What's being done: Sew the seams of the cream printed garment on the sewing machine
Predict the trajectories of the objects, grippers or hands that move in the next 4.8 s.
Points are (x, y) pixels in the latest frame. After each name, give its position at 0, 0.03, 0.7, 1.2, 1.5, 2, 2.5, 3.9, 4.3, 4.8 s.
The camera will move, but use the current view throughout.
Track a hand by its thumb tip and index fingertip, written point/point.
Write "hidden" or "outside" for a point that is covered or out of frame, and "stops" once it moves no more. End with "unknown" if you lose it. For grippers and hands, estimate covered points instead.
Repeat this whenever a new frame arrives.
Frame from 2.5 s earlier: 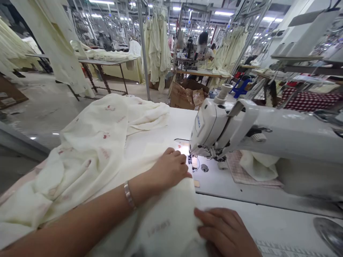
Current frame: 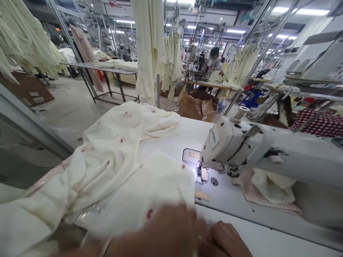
cream printed garment: (121, 175) (119, 177) (76, 186) (122, 196) (127, 177) (133, 168) (129, 182) (133, 165) (136, 162) (138, 156)
left hand: (193, 213)/(195, 207) (192, 202)/(193, 196) unknown

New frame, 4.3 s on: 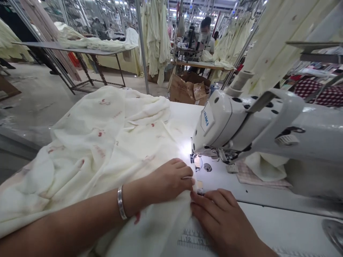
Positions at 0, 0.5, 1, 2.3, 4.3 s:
cream printed garment: (115, 157) (117, 150) (97, 164) (103, 163) (106, 144)
left hand: (190, 184)/(193, 184) (190, 154)/(186, 156) (179, 207)/(189, 199) (172, 175)/(178, 176) (170, 178)/(176, 163)
right hand: (202, 210)/(192, 206) (198, 173)/(194, 171) (94, 242)/(84, 202) (200, 176)/(200, 181) (198, 165)/(207, 169)

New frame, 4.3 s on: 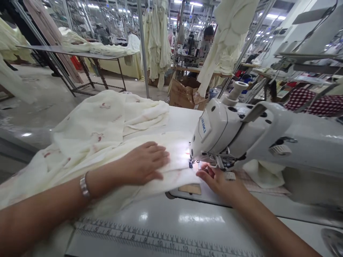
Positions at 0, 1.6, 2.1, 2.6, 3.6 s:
cream printed garment: (105, 150) (108, 161) (101, 161) (99, 165) (81, 180)
left hand: (168, 185)/(174, 169) (189, 176)/(188, 158) (190, 175)/(187, 155) (186, 185)/(186, 164) (162, 189)/(153, 174)
right hand: (196, 171)/(205, 175) (204, 182)/(200, 171) unknown

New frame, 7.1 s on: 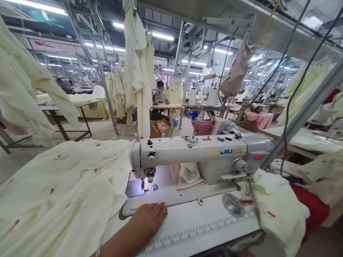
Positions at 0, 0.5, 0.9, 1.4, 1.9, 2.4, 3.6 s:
black thread snips: hidden (207, 143) (218, 194) (221, 237) stops
metal bobbin case: hidden hidden hidden (136, 224) (131, 225) (126, 227) (110, 234)
bobbin of white thread: hidden hidden hidden (189, 139) (132, 227) hidden hidden
left hand: (158, 213)/(166, 209) (163, 224)/(172, 214) unknown

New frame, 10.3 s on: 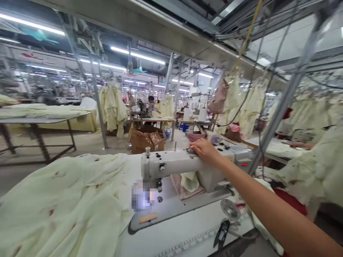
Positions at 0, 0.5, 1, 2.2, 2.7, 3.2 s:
cream printed garment: (72, 207) (72, 207) (59, 248) hidden (73, 246) (74, 234)
right hand: (191, 148)/(191, 145) (202, 206)/(195, 196) (154, 225)/(136, 229) (94, 253)/(120, 182) (154, 255)/(150, 228) unknown

